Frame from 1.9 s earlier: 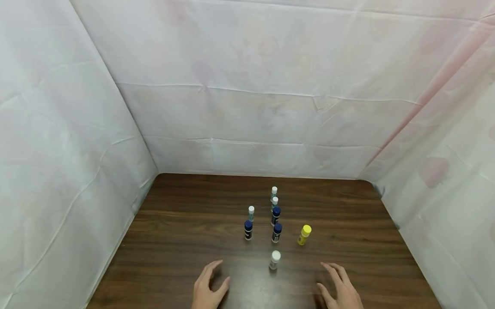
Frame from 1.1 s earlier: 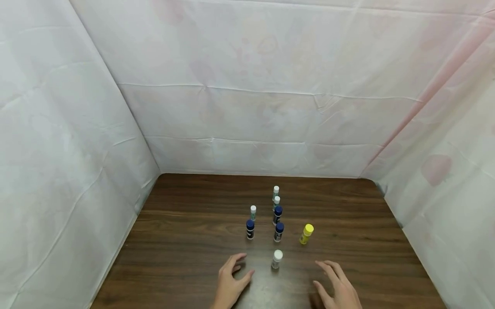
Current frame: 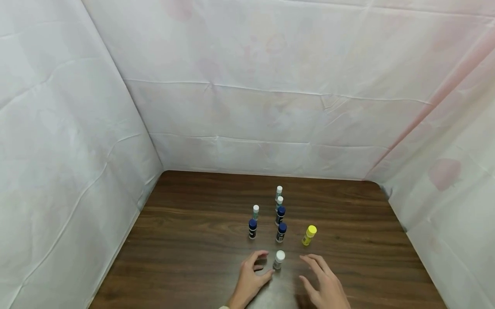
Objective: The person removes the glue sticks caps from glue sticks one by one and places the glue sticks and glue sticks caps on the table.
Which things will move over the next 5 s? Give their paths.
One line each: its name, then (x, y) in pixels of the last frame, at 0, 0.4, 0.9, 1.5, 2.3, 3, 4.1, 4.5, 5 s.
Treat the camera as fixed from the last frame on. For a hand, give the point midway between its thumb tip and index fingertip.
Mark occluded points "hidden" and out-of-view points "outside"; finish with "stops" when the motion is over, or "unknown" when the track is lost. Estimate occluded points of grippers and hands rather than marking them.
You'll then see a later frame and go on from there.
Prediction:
white glue stick: (278, 261) (278, 261) (278, 260) (274, 259) (274, 260) (273, 261) (267, 258) (263, 255) (248, 249)
clear glue stick cap: (280, 256) (280, 256) (280, 256) (281, 258) (284, 260) (285, 262) (291, 264) (294, 265) (301, 270)
left hand: (270, 264) (276, 263) (280, 263) (277, 263) (276, 263) (277, 263) (268, 261) (264, 259) (250, 249)
right hand: (299, 271) (293, 268) (291, 267) (287, 266) (281, 264) (279, 267) (285, 268) (288, 270) (294, 275)

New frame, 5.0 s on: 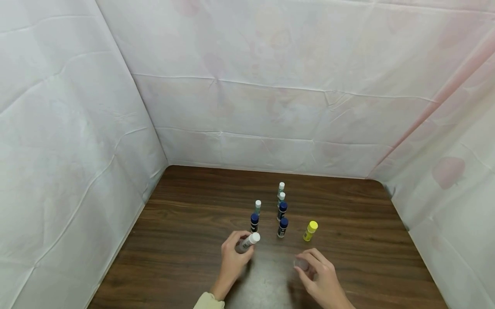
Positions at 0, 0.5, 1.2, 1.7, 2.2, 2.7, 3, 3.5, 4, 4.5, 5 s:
white glue stick: (249, 242) (234, 231) (224, 223) (220, 220) stops
clear glue stick cap: (301, 264) (311, 272) (322, 285) (327, 292) (333, 297) (334, 293) (334, 290) (332, 285) stops
left hand: (252, 243) (236, 233) (225, 223) (220, 222) (220, 220) (220, 219) (220, 218) (217, 225) (228, 236) (233, 239) (237, 238)
right hand: (294, 268) (305, 276) (318, 289) (324, 296) (328, 300) (331, 297) (333, 293) (333, 289) (334, 287) (332, 278) (319, 264)

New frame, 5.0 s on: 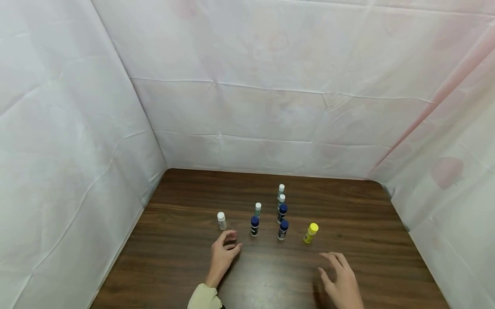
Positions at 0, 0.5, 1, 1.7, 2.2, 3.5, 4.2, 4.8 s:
dark blue glue stick cap: (255, 221) (255, 221) (255, 221) (255, 221) (255, 221) (257, 226) (264, 230) (265, 234)
left hand: (237, 241) (243, 241) (246, 236) (251, 232) (255, 230) (252, 234) (255, 237) (256, 239)
right hand: (320, 266) (308, 260) (300, 255) (292, 250) (284, 246) (279, 239) (275, 238) (269, 237)

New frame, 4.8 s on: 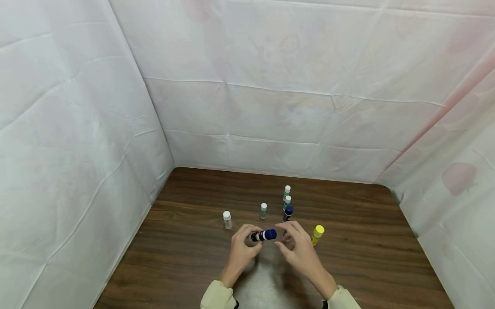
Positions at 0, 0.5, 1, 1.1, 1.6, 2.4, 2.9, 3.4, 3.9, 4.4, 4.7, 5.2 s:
dark blue glue stick: (262, 236) (263, 238) (261, 238) (261, 239) (261, 241) (260, 242) (255, 241) (254, 241) (253, 241) (250, 241) stops
dark blue glue stick cap: (271, 234) (273, 237) (273, 238) (273, 239) (273, 240) (271, 242) (272, 240) (272, 240) (273, 241) (275, 241) (276, 241) (280, 242)
left hand: (261, 239) (262, 241) (261, 242) (261, 242) (261, 243) (259, 245) (253, 244) (251, 245) (251, 245) (249, 245) (248, 245) (244, 244)
right hand: (275, 237) (269, 240) (267, 242) (268, 242) (267, 244) (266, 246) (267, 245) (267, 244) (268, 244) (270, 245) (271, 245) (275, 246)

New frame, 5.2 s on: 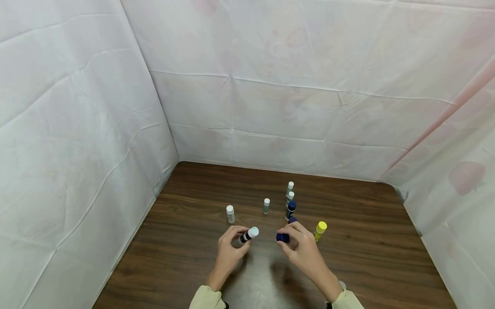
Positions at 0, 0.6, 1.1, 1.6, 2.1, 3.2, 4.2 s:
dark blue glue stick: (249, 235) (245, 233) (243, 231) (240, 231) (236, 229) (228, 226) (226, 228)
dark blue glue stick cap: (283, 238) (287, 239) (291, 241) (295, 242) (300, 244) (309, 249) (316, 253)
left hand: (247, 238) (243, 237) (241, 236) (238, 234) (235, 232) (228, 230) (225, 232)
right hand: (278, 241) (282, 242) (285, 243) (288, 246) (293, 247) (303, 252) (311, 256)

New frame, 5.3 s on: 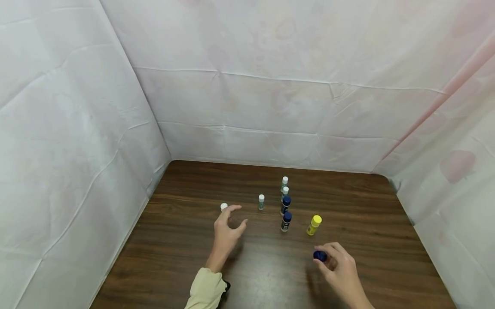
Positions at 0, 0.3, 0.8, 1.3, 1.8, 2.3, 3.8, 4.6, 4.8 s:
dark blue glue stick cap: (319, 256) (322, 259) (325, 261) (323, 265) (325, 272) (325, 278) (326, 283) stops
left hand: (242, 216) (254, 218) (268, 220) (276, 220) (281, 220) (284, 220) (284, 224) stops
right hand: (315, 259) (317, 262) (320, 265) (319, 268) (321, 276) (322, 283) (329, 274) (322, 250) (318, 247)

